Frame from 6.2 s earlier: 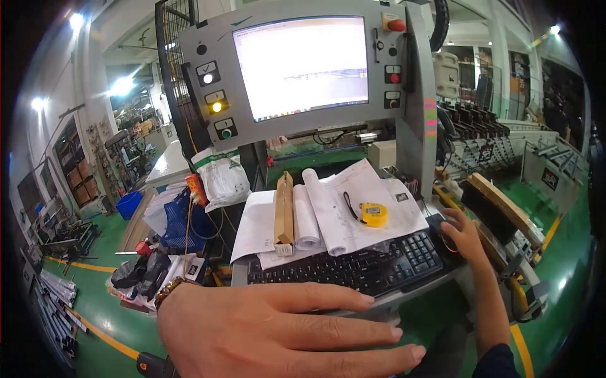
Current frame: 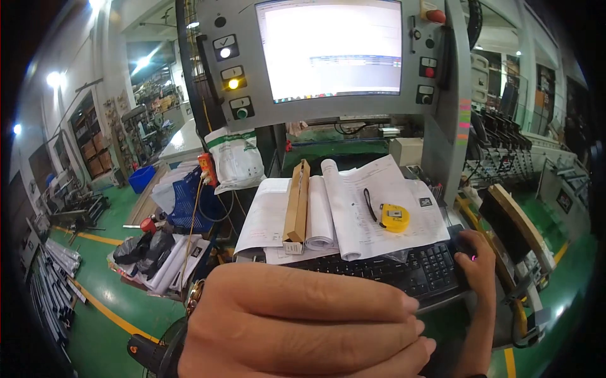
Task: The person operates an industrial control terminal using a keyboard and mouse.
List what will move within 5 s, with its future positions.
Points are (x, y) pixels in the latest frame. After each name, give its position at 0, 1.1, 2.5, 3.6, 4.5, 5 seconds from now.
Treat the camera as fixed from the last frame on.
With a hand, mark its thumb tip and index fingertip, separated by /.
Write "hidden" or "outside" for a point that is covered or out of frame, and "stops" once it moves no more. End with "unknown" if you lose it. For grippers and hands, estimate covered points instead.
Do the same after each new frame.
left hand: outside outside/(427, 367) outside/(404, 374) outside/(398, 377) outside outside

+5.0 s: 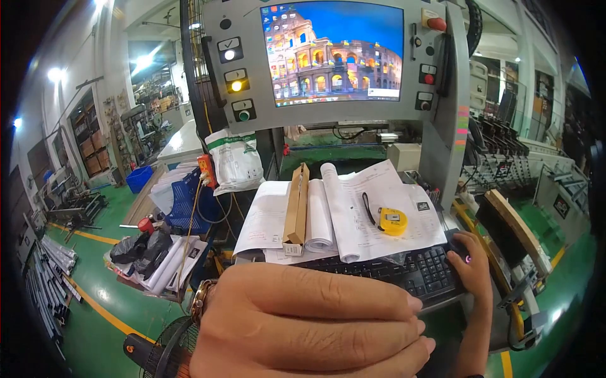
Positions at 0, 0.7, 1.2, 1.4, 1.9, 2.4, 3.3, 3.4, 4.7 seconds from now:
left hand: outside/(411, 374) outside/(403, 375) outside/(405, 377) outside/(413, 374) outside/(404, 374) outside/(398, 367) unknown

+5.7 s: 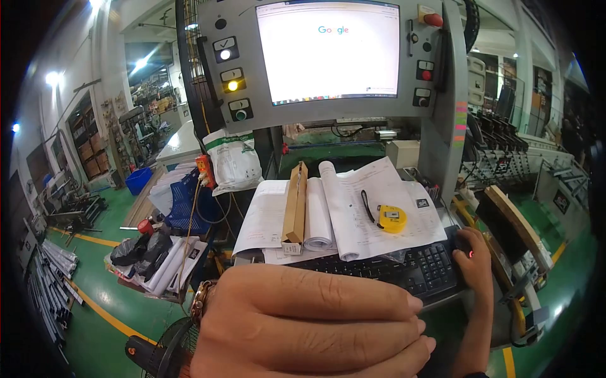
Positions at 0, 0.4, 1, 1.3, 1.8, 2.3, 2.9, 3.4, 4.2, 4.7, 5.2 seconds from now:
left hand: outside/(406, 375) outside/(397, 366) outside/(411, 373) outside outside/(447, 357) (297, 316)/(268, 289) (300, 317)/(289, 299) (303, 315)/(276, 290) (300, 314)/(271, 287) (303, 315)/(278, 291) (305, 320)/(286, 297)
right hand: (458, 255)/(461, 233) (458, 255)/(461, 233) (458, 255)/(461, 234) (458, 255)/(461, 233) (459, 251)/(463, 234) (457, 247)/(458, 232) (456, 247)/(458, 232) (456, 248)/(458, 233) (385, 296)/(386, 275) (365, 301)/(366, 280) (319, 312)/(325, 285)

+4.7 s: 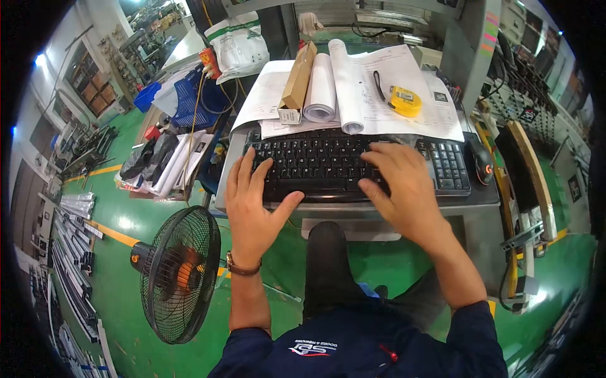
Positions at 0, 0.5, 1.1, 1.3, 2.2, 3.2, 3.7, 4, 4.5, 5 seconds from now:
left hand: (296, 194)/(270, 165) (298, 201)/(279, 171) (296, 202)/(284, 171) (295, 201)/(273, 165) (291, 181)/(263, 152) stops
right hand: (366, 184)/(369, 158) (313, 189)/(322, 158) (335, 191)/(351, 153) (342, 198)/(354, 156) (414, 205)/(421, 192) (414, 204)/(421, 193) (414, 205)/(421, 193) (414, 205)/(420, 193) (416, 203)/(421, 182) (415, 203)/(421, 183)

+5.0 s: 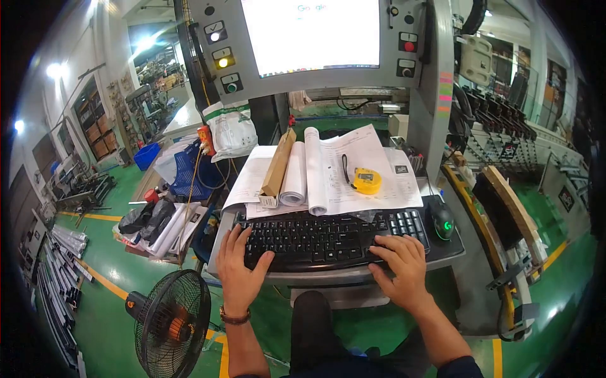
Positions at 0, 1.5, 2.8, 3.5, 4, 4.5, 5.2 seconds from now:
left hand: (270, 254)/(247, 230) (270, 255)/(247, 232) (253, 235)/(241, 217) (261, 243)/(241, 215) (260, 242)/(241, 216) (260, 240)/(243, 217) (252, 241)/(238, 216)
right hand: (373, 267)/(375, 250) (350, 261)/(360, 233) (440, 219)/(448, 197) (432, 225)/(437, 202) (433, 224)/(438, 200) (433, 225)/(439, 200) (433, 230)/(438, 201)

